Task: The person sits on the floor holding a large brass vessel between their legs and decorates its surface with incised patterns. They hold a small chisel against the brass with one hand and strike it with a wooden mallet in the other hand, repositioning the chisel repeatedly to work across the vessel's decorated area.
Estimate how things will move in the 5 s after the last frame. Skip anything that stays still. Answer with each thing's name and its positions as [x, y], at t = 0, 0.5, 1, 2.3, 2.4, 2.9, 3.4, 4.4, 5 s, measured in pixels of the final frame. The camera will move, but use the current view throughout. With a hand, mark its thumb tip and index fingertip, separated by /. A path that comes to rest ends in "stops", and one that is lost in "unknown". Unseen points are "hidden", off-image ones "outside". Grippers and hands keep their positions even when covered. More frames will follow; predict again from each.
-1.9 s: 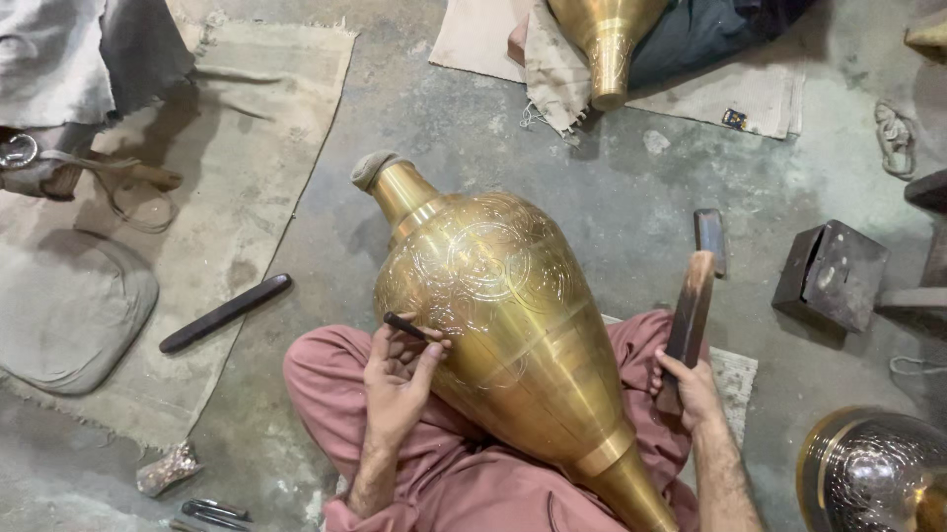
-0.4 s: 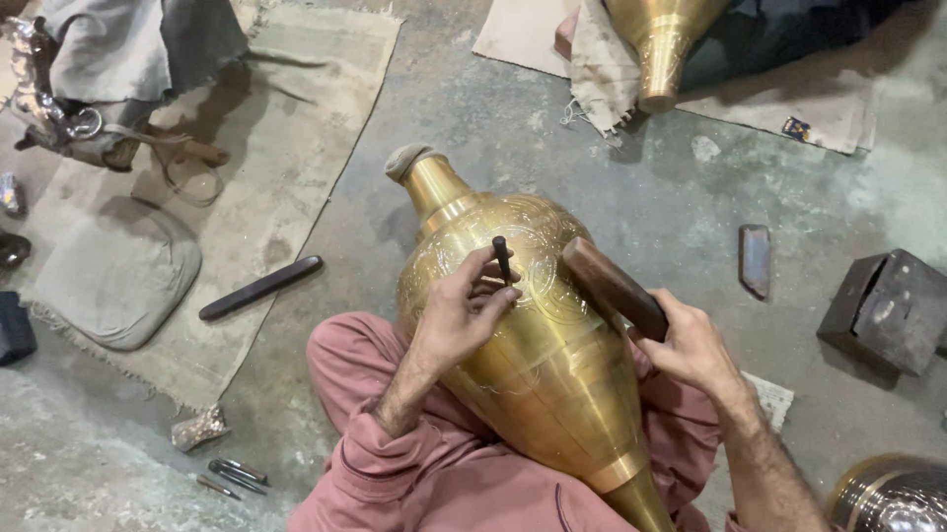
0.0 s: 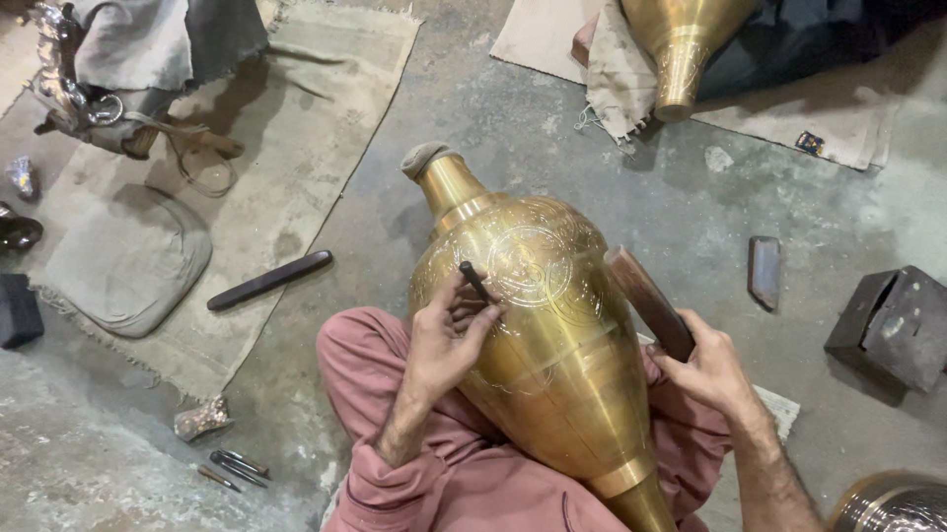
small dark metal chisel: [476, 284] [466, 300] [528, 286] [557, 299] [556, 302] [526, 292] [509, 304] hidden [494, 312]
flat wooden mallet stick: [657, 313] [673, 304] [668, 331] [689, 297] [668, 306] [659, 298] [635, 265] [532, 287] [585, 264]
left hand: [493, 310]/[482, 274] [486, 325]/[475, 291] [532, 316]/[530, 274] [537, 326]/[561, 289] [536, 327]/[558, 289] [528, 321]/[525, 280] [515, 322]/[509, 292] [516, 330]/[506, 314] [517, 326]/[500, 305]
right hand: [652, 349]/[668, 312] [654, 343]/[665, 310] [660, 371]/[676, 333] [675, 336]/[683, 300] [679, 331]/[688, 294] [694, 327]/[691, 297] [633, 267]/[623, 242] [563, 287]/[560, 266] [600, 269]/[588, 243]

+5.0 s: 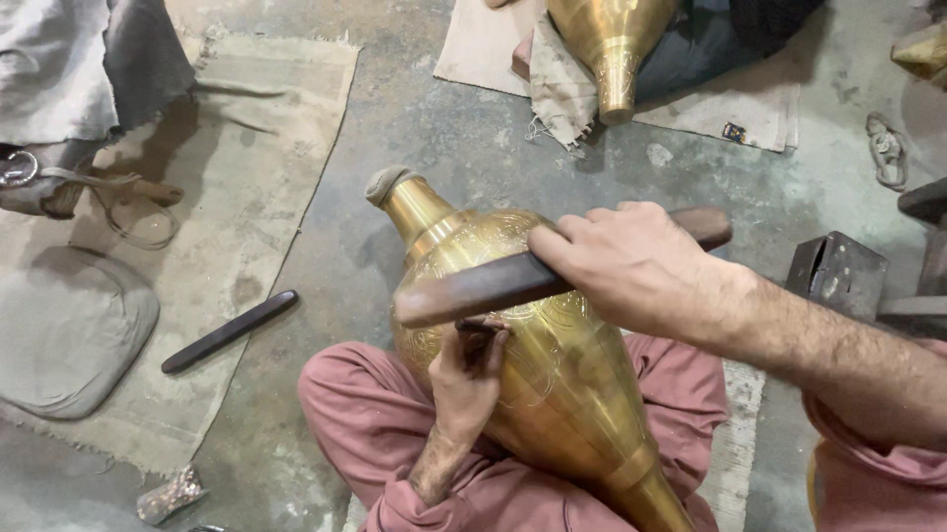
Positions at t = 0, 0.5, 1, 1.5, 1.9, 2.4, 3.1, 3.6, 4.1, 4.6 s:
small dark metal chisel: [476, 327] [512, 308] [553, 319] [557, 347] [557, 324] [544, 317] [491, 307] [495, 303] [504, 307] [526, 313]
flat wooden mallet stick: [562, 267] [594, 263] [670, 308] [650, 370] [692, 337] [687, 314] [626, 292] [608, 257] [631, 268] [630, 308]
left hand: [501, 337]/[481, 318] [506, 328]/[511, 305] [522, 343]/[557, 317] [520, 349]/[564, 337] [524, 340]/[568, 318] [517, 336]/[553, 306] [495, 334]/[491, 299] [493, 331]/[493, 294] [500, 332]/[500, 295] [513, 332]/[530, 301]
right hand: [577, 270]/[562, 247] [606, 274]/[595, 249] [644, 330]/[657, 305] [648, 374]/[659, 353] [645, 356]/[659, 341] [646, 334]/[660, 319] [632, 300]/[625, 276] [617, 270]/[606, 246] [632, 273]/[622, 254] [633, 320]/[636, 297]

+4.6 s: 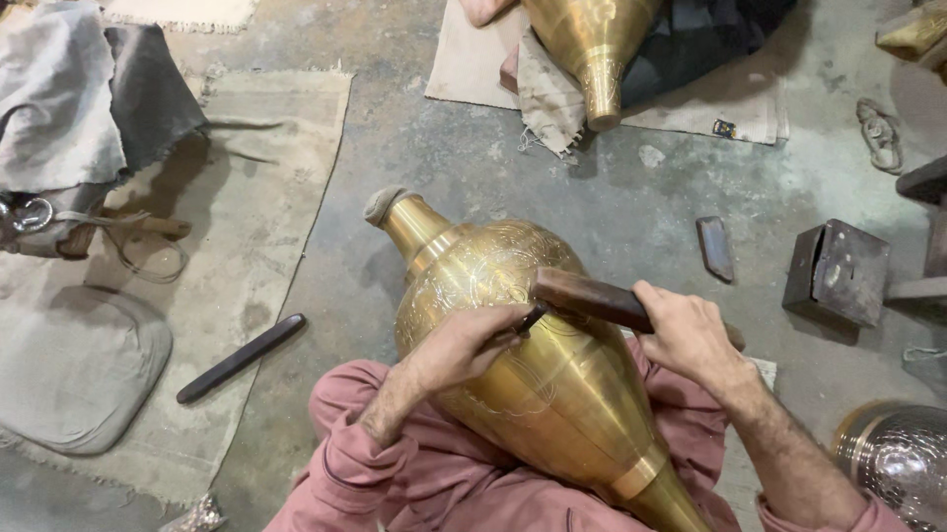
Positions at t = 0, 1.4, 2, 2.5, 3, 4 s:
small dark metal chisel: [528, 321] [556, 355] [520, 317] [476, 324] [471, 299] [474, 313]
flat wooden mallet stick: [633, 309] [701, 381] [642, 294] [580, 253] [593, 260] [531, 248]
left hand: [517, 340]/[532, 308] [524, 363]/[562, 353] [506, 342]/[519, 309] [489, 342]/[478, 318] [490, 321]/[478, 299] [489, 328]/[474, 312]
right hand: [638, 321]/[638, 297] [649, 365]/[665, 352] [644, 301]/[640, 279] [588, 263]/[558, 240] [613, 273]/[602, 248] [555, 247]/[539, 230]

